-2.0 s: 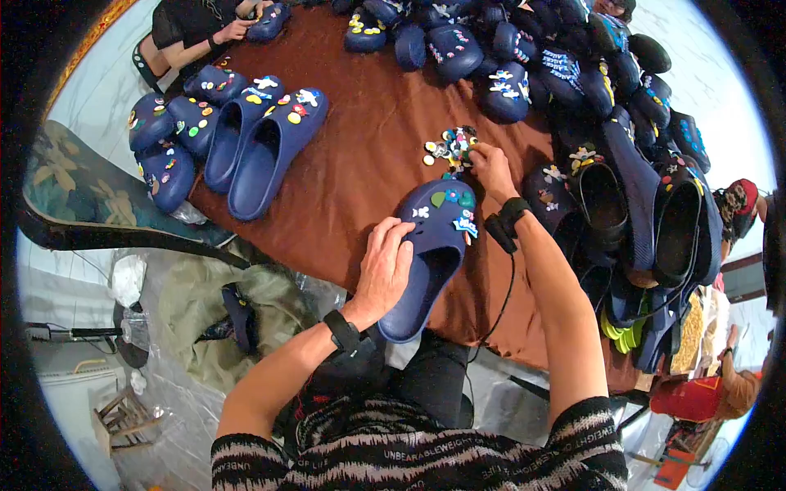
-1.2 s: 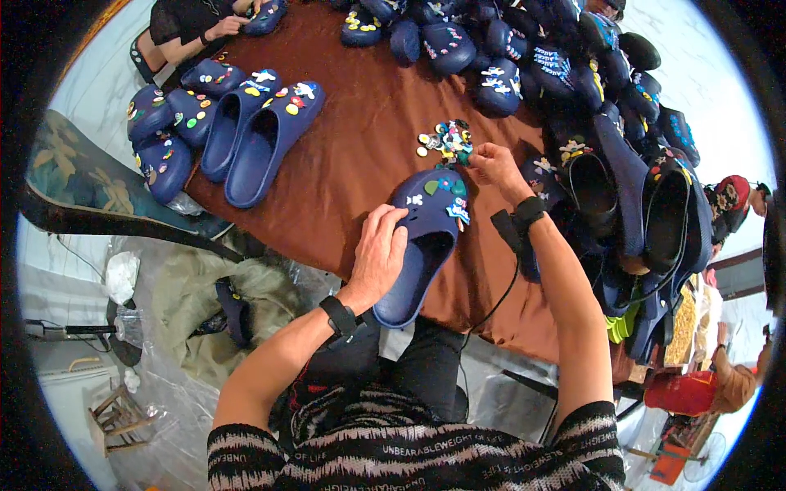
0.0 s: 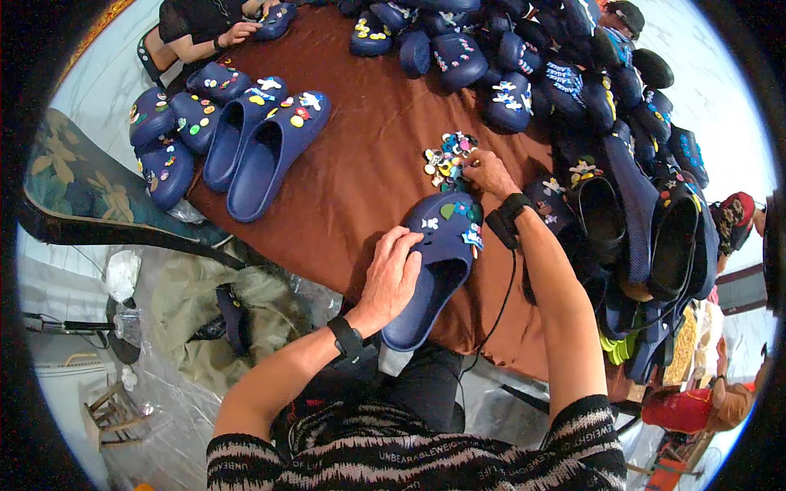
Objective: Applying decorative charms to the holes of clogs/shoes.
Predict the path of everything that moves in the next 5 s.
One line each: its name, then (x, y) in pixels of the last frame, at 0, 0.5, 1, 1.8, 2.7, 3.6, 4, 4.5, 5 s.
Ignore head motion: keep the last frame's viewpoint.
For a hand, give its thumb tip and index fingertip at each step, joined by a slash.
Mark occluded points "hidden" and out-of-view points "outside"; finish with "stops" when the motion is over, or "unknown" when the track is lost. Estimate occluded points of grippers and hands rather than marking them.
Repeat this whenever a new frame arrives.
navy clog with green charm: (432, 263) (429, 262) (431, 265) (427, 271) (430, 269) (431, 267) (433, 267) (387, 232) (236, 108)
round pink charm: hidden hidden (467, 152) (433, 234) hidden hidden (425, 238) (371, 203) (227, 74)
left hand: (416, 254)/(417, 237) (415, 257)/(417, 239) (414, 255)/(414, 238) (411, 261)/(403, 233) (416, 265)/(405, 233) (408, 261)/(408, 236) (404, 267)/(402, 239) (343, 243)/(350, 210) (204, 128)/(203, 98)
right hand: (461, 170)/(463, 166) (460, 145)/(467, 143) (465, 151)/(464, 147) (431, 225)/(430, 223) (429, 240)/(425, 235) (435, 258)/(431, 248) (485, 258)/(492, 235) (502, 309)/(501, 305) (492, 311)/(493, 306)

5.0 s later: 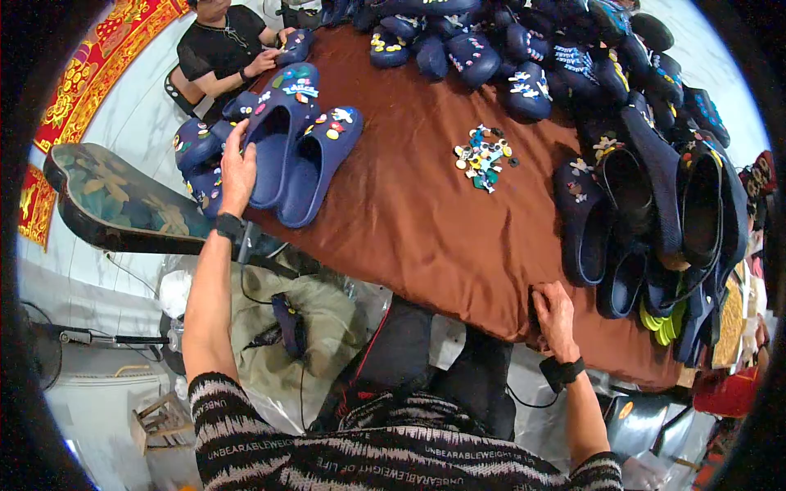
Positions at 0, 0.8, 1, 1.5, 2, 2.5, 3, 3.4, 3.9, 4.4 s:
navy clog with white heart charm: (583, 218) (583, 218) (583, 218) (582, 213) (568, 212) (541, 217) (491, 225) (481, 229) (477, 229) (472, 232)
navy clog with white cartoon charms: (655, 172) (655, 172) (655, 172) (655, 172) (655, 172) (655, 172) (655, 172) (536, 180) (587, 152) (639, 173)
round pink charm: (264, 97) (281, 108) stops
white rabbit charm: hidden hidden hidden (586, 166) (578, 161) (550, 152) (490, 168) (482, 170) (483, 172) (485, 180)
blue and white Alice lettering charm: hidden hidden hidden hidden hidden hidden (524, 201) (510, 200) (506, 201) (485, 223)
small dark and pink charm: hidden hidden hidden hidden hidden (610, 202) (549, 193) (524, 188) (520, 188) (507, 202)
brown and white cartoon charm: hidden (581, 192) (581, 192) (581, 192) (577, 178) (564, 173) (484, 215) (474, 208) (470, 210) (454, 210)
left hand: (250, 147)/(246, 120) (275, 168)/(274, 141) (365, 225)/(374, 205) (441, 267)/(452, 256) (441, 268)/(452, 257) (444, 265)/(452, 251) (486, 264)/(473, 236) (464, 253)/(439, 226) (473, 270)/(444, 224) (456, 264)/(434, 222)
right hand: (538, 295)/(538, 290) (540, 297)/(542, 292) (563, 279)/(568, 271) (578, 231)/(590, 222) (559, 213)/(558, 216) (543, 227)/(532, 224) (482, 272)/(492, 268) (526, 203)/(545, 180) (620, 164)/(626, 138) (658, 200)/(665, 188)

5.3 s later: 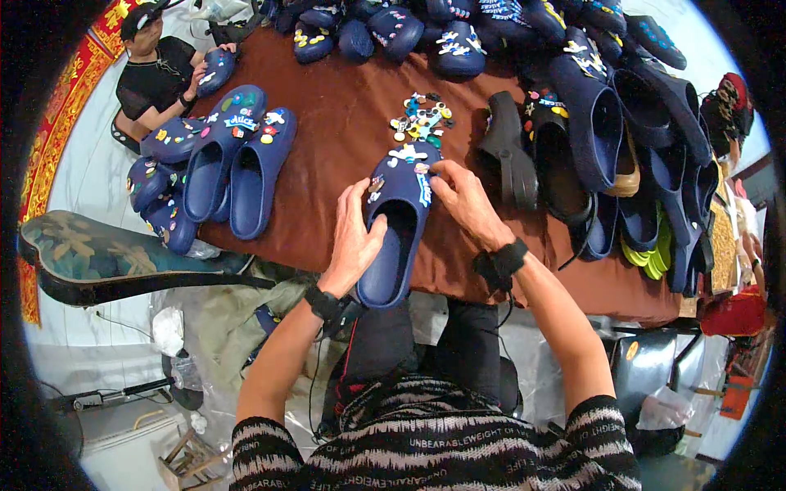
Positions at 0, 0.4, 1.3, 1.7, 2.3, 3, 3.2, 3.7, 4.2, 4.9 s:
white rabbit charm: (407, 153) (411, 147) (422, 134) hidden hidden hidden hidden hidden hidden hidden
blue and white Alice lettering charm: (424, 189) (424, 189) (424, 189) (431, 195) (437, 144) hidden hidden hidden hidden hidden
brown and white cartoon charm: (375, 188) (375, 188) (375, 188) (375, 188) (375, 188) (375, 188) (375, 188) (375, 188) (358, 191) hidden
left hand: (378, 216)/(368, 182) (372, 216)/(380, 181) (374, 217)/(382, 181) (376, 218)/(383, 182) (375, 216)/(380, 181) (372, 217)/(377, 182) (369, 217)/(374, 181) (374, 216)/(358, 176) stops
right hand: (431, 180)/(432, 170) (396, 156)/(408, 150) (414, 135)/(425, 127) (433, 171)/(431, 162) (434, 123)/(446, 122) (430, 157)/(428, 153) (441, 161)/(438, 161) (383, 156)/(384, 153) (367, 200)/(363, 194) (373, 187)/(377, 181)

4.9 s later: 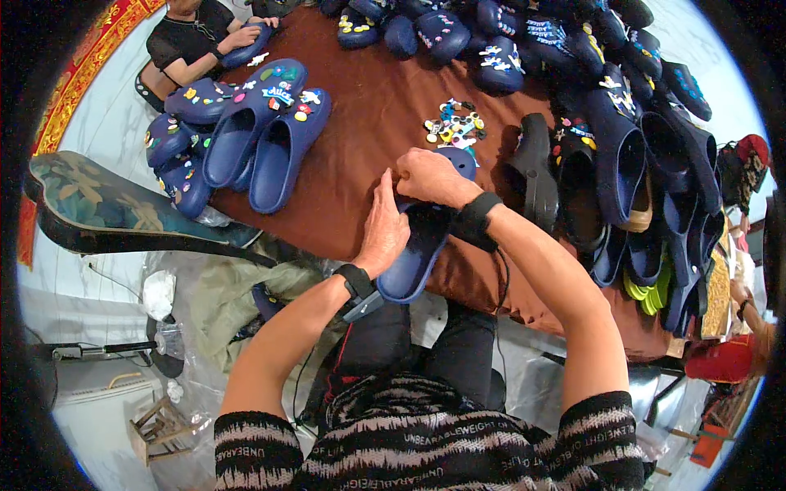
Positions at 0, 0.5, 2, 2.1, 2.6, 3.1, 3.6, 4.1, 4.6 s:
left hand: (399, 213)/(385, 169) (398, 215)/(386, 171) (402, 214)/(395, 180) (404, 214)/(394, 178) (399, 214)/(393, 176) (403, 214)/(397, 177) (401, 215)/(395, 178) (403, 212)/(403, 177) (397, 214)/(403, 182)
right hand: (399, 183)/(403, 178) (399, 188)/(400, 181) (405, 200)/(411, 188) (405, 195)/(413, 184) (408, 191)/(414, 183) (412, 171)/(408, 167) (410, 183)/(408, 172) (434, 148)/(436, 145) (457, 128)/(455, 125)

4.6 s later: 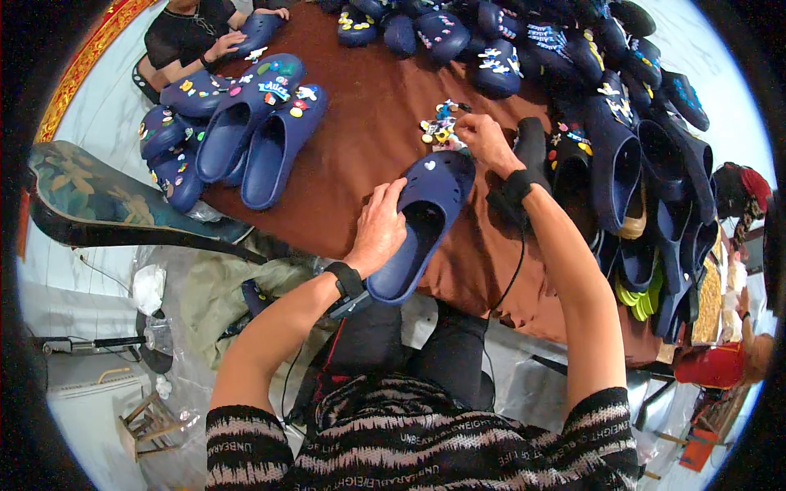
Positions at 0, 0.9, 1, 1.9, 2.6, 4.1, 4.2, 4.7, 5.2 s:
blue and white Alice lettering charm: hidden hidden hidden (484, 171) (458, 197) (463, 204) stops
small dark and pink charm: hidden hidden hidden hidden (485, 166) (475, 166) (471, 171) (464, 181) (463, 184)
left hand: (393, 214)/(400, 181) (407, 229)/(402, 190) (414, 229)/(403, 189) (419, 235)/(411, 194) (416, 236)/(411, 196) (419, 230)/(418, 194) (419, 230)/(417, 194) unknown
right hand: (456, 129)/(454, 126) (472, 153)/(470, 146) (468, 153)/(468, 143) (483, 179)/(484, 175) (473, 218)/(470, 203) (478, 173)/(477, 165) (474, 177)/(474, 169) (466, 191)/(466, 183) (466, 193)/(463, 184)

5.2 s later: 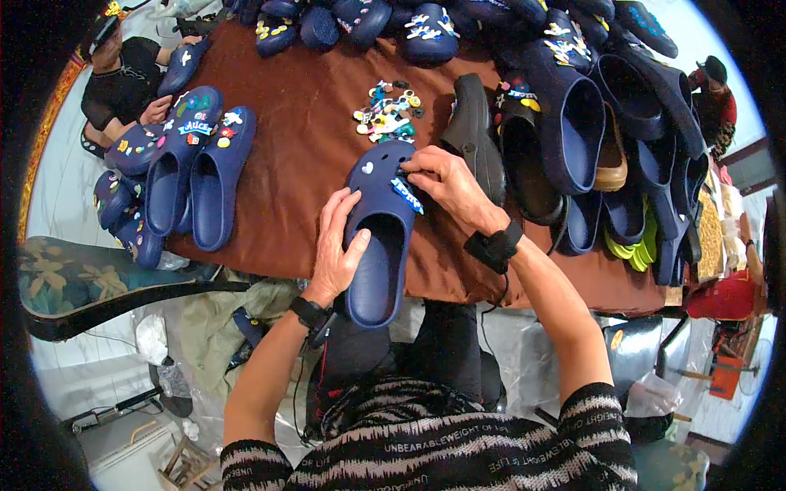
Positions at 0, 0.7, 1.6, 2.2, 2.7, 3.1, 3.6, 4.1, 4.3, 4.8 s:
white rabbit charm: hidden hidden hidden hidden (405, 108) (401, 149) (403, 154) stops
right hand: (411, 179)/(406, 171) (423, 197)/(407, 185) (416, 166)/(412, 166) (400, 124)/(395, 119) (400, 114)/(398, 107) (402, 146)/(410, 156) (402, 153)/(416, 158) (408, 159)/(421, 143) (414, 163)/(423, 146) (404, 159)/(408, 153)

